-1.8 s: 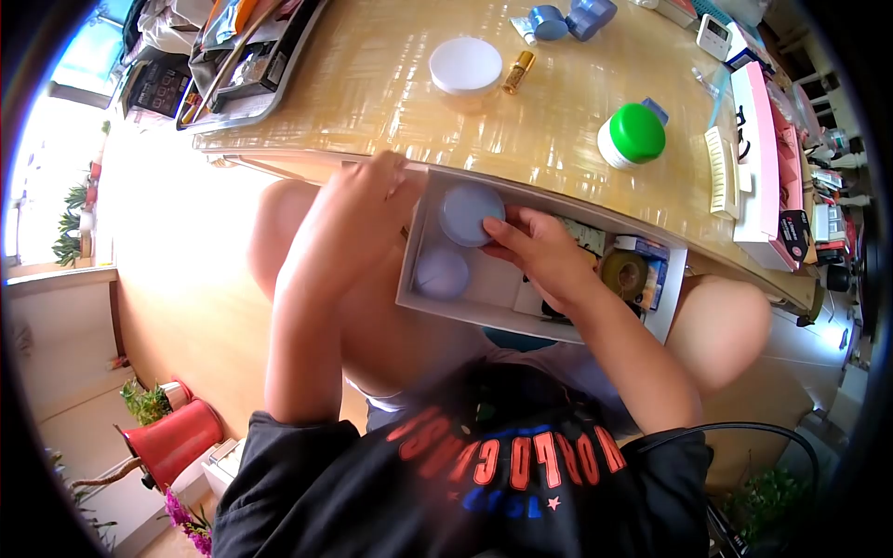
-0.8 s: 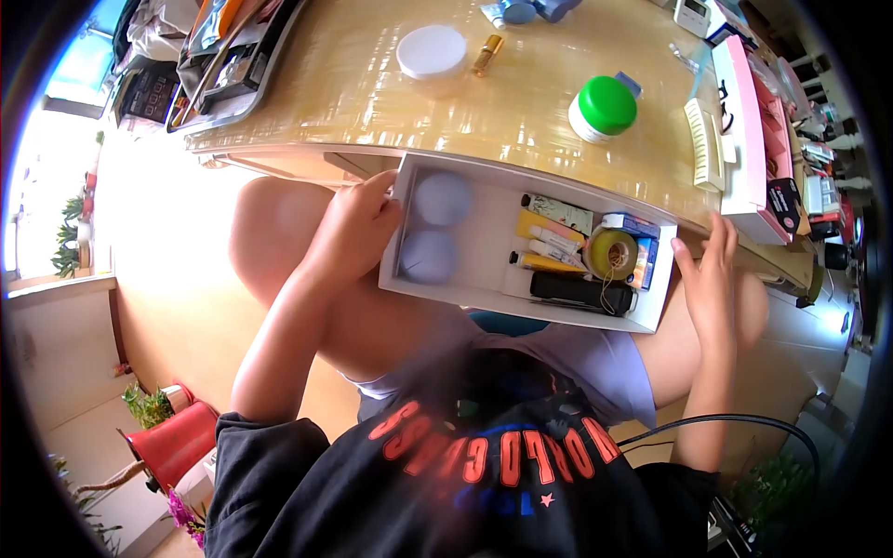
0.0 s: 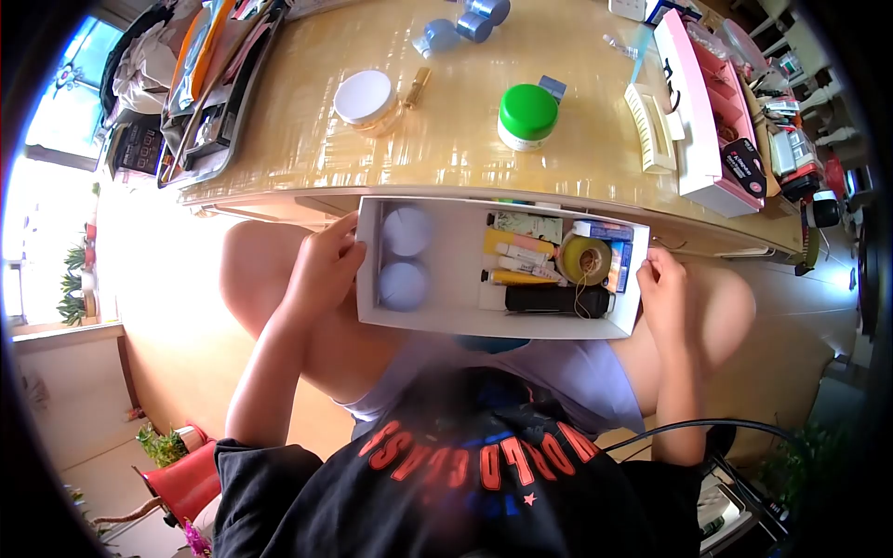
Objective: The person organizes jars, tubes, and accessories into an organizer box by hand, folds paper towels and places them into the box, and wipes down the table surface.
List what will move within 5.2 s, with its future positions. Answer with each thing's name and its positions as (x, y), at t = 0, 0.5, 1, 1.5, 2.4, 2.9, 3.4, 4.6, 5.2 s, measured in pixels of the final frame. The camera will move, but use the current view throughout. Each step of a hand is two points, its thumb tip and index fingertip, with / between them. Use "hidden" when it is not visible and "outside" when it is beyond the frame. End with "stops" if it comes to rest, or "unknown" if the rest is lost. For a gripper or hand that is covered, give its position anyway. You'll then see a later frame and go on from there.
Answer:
medium blue jar: hidden outside outside outside (417, 79) (445, 253) (454, 279) stops
small blue jar: hidden outside outside outside (579, 88) (498, 244) (494, 252) (502, 218) (504, 234)
medium blue jar: (490, 7) (490, 7) (490, 7) (490, 7) (490, 7) hidden hidden (500, 8) (439, 261)
left hand: (358, 244)/(363, 215) (366, 240)/(366, 217) (353, 190)/(342, 201) outside (442, 118)/(401, 41) (441, 277)/(454, 228) (435, 294)/(462, 262) (500, 27)/outside (441, 271)/(431, 235)
right hand: (642, 261)/(642, 255) (651, 255)/(649, 249) (675, 151)/(676, 159) outside (576, 119)/(576, 48) (503, 267)/(489, 218) (494, 272)/(486, 237) (496, 239)/(487, 188) (491, 257)/(498, 214)

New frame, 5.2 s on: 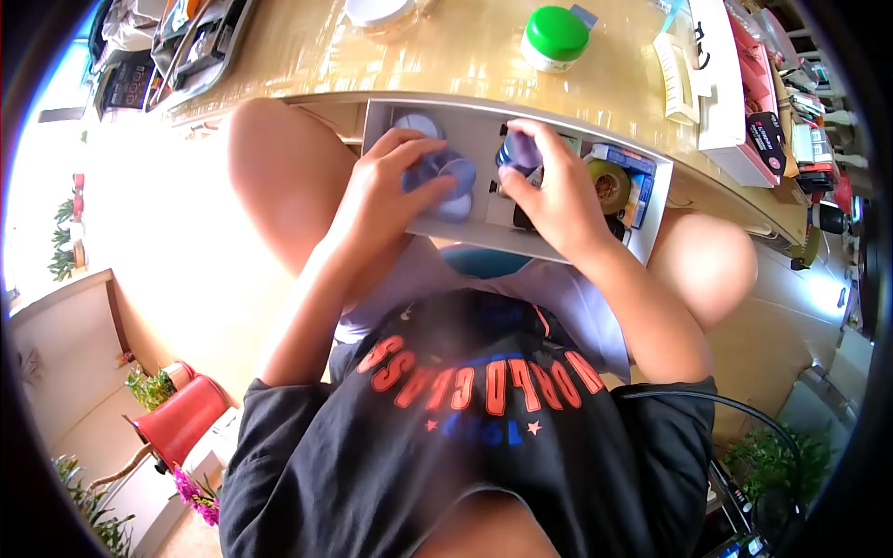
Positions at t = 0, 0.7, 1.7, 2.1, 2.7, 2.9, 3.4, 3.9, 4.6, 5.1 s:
white rectangular organizer box: (511, 181) (511, 181) (511, 181) (511, 181) (511, 181) (509, 179) (512, 175) (511, 177) (513, 195) (491, 252)
medium blue jar: (453, 204) (453, 204) (456, 202) (457, 202) (458, 203) (448, 207) (430, 239) stops
small blue jar: (519, 151) (485, 174) (444, 144) (438, 145) (448, 146) stops
left hand: (448, 183)/(440, 144) (445, 158)/(458, 134) (451, 199)/(439, 153) (447, 203)/(442, 139) (382, 149)/(362, 104) (390, 130)/(366, 107) (386, 135)/(374, 112) (377, 125)/(374, 124) (361, 151)/(358, 143) (315, 196)/(318, 190)
right hand: (504, 173)/(514, 129) (505, 178)/(495, 140) (482, 149)/(471, 135) (483, 158)/(459, 140) (490, 202)/(482, 197) (480, 205)/(469, 194) (475, 213)/(475, 211) (496, 270)/(510, 247) (522, 295)/(519, 289) (479, 361)/(464, 333)

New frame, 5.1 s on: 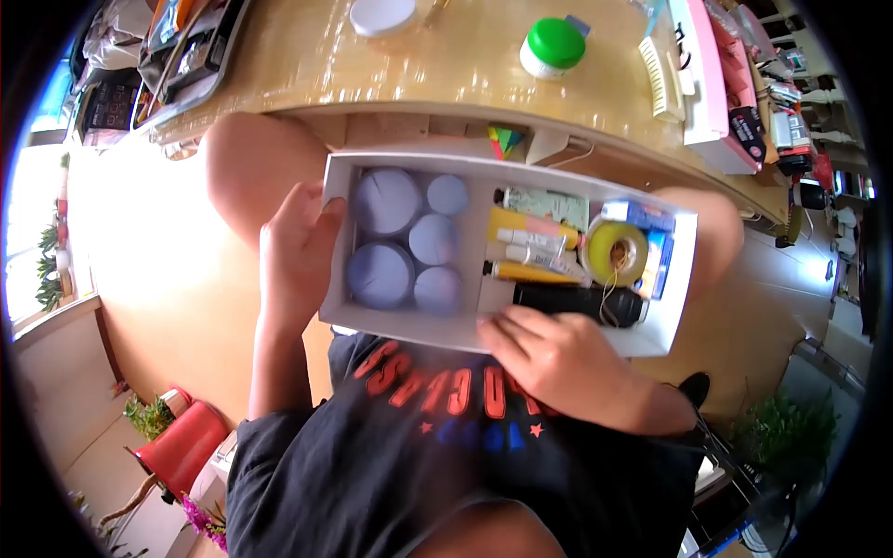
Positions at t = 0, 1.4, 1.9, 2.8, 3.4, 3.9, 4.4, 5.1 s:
medium blue jar: (438, 290) (435, 304) (428, 234) (515, 36) (506, 41) stops
white jar with green lid: (553, 47) (523, 192) (546, 241) (481, 282) (454, 282) (455, 288) (447, 290) (450, 297)
left hand: (338, 204)/(338, 198) (414, 305)/(447, 283) (432, 258)/(460, 190) (525, 52)/(511, 8) (376, 238)/(382, 222) (389, 285)/(387, 258) (415, 255)/(413, 227) (429, 331)/(437, 293)
right hand: (512, 353)/(498, 328) (504, 237)/(534, 136) (528, 284)/(564, 179) (477, 324)/(477, 227) (461, 319)/(435, 260) (457, 320)/(435, 271) (465, 307)/(452, 276) (446, 259)/(420, 249)

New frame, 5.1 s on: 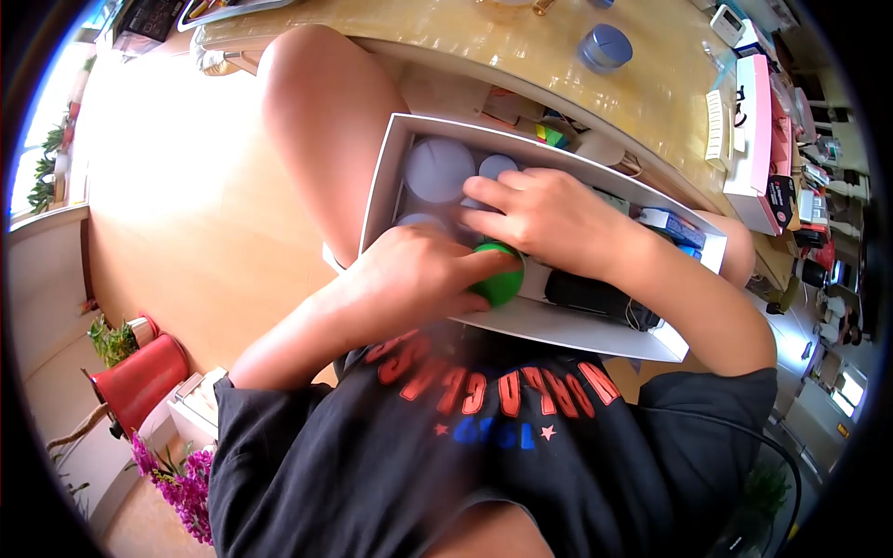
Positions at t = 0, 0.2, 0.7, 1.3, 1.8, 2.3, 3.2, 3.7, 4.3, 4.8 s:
small blue jar: (498, 170) (498, 170) (498, 170) (498, 170) (496, 174) (505, 200) (557, 34) stops
medium blue jar: (481, 209) (485, 212) (605, 79) (659, 77) stops
white jar with green lid: (495, 273) (499, 274) (499, 269) (487, 261) (495, 270) (499, 272) (494, 264) (492, 261) (488, 262) (495, 398)
clear jar with white lid: outside outside outside outside outside outside outside (488, 189) (519, 214) (533, 209)
left hand: (472, 304)/(493, 265) (483, 307)/(511, 275) (491, 299)/(520, 262) (486, 285)/(504, 243) (486, 279)/(507, 256) (492, 279)/(502, 247) (479, 279)/(461, 253) (474, 267)/(454, 253) (477, 272)/(452, 267) (433, 234)/(435, 175)
right hand: (505, 234)/(482, 216) (504, 234)/(480, 219) (601, 117)/(618, 42) (654, 74)/(672, 45) (518, 191)/(508, 165) (508, 217)/(517, 168) (489, 3)/outside (518, 241)/(501, 184) (533, 248)/(527, 211) (565, 156)/(572, 137)

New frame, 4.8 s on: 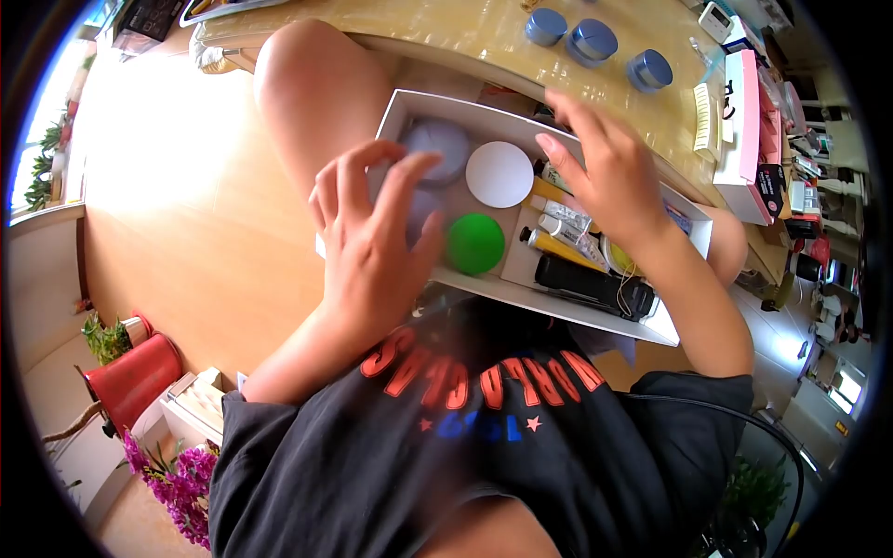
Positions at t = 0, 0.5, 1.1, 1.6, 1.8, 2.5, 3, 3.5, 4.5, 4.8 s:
white rectangular organizer box: (525, 216) (539, 245) (538, 306) (538, 344) (542, 345) (527, 351) (523, 341) (526, 341) (541, 304) (533, 295)
medium blue jar: (590, 43) (590, 43) (590, 43) (590, 43) (590, 43) (588, 42) (519, 205) (436, 345) (443, 340) (440, 319)
small blue jar: (544, 28) (544, 28) (544, 28) (544, 28) (544, 28) (544, 28) (544, 28) (544, 28) (543, 28) (524, 146)
medium blue jar: (649, 71) (649, 71) (654, 66) (468, 369) (434, 337) (412, 299) (437, 278) (447, 287) (443, 275) (446, 253)
left hand: (421, 217)/(422, 157) (427, 67)/(478, 112) (412, 177)/(463, 201) (401, 255)/(449, 259) (408, 267)/(439, 260) (412, 291)/(441, 273) (440, 262)/(463, 253) (446, 271)/(472, 272) (459, 338)/(456, 305) (449, 311)/(453, 288)
right hand: (549, 141)/(556, 123) (578, 186)/(601, 184) (646, 77)/(652, 40) (494, 381)/(467, 360) (465, 358)/(439, 339) (581, 68)/(598, 29) (512, 246)/(537, 157) (445, 385)/(424, 364) (539, 42)/(545, 9) (542, 188)/(536, 125)

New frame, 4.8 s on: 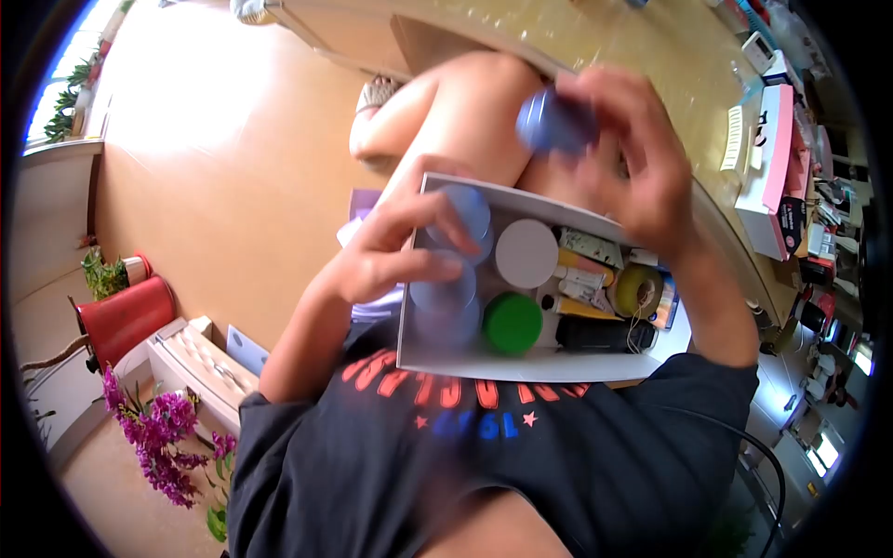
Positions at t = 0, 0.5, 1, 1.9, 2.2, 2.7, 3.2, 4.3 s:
white rectangular organizer box: (541, 282) (535, 300) (551, 250) (532, 175) (513, 185) (510, 159) (525, 125) (526, 109)
medium blue jar: (442, 283) (450, 290) (492, 238) (429, 135) (383, 123) (375, 97) (416, 50) (416, 50)
small blue jar: (555, 123) (446, 329) (366, 125) stops
medium blue jar: (459, 216) (468, 223) (507, 183) (507, 183) (507, 183) (398, 38) (435, 27) (439, 28)
small blue jar: outside outside outside outside outside outside outside (487, 59)
left hand: (453, 277)/(461, 253) (461, 278)/(488, 230) (454, 190)/(493, 132) (453, 122)/(486, 60) (400, 101)/(443, 52) (412, 62)/(414, 19) (441, 34)/(440, 14) (443, 34)/(436, 5)
right hand: (568, 162)/(572, 93) (482, 351)/(456, 338) (549, 260)/(546, 228) (442, 167)/(468, 133) (404, 153)/(421, 129) (381, 113)/(396, 105) outside (494, 77)/(493, 56)

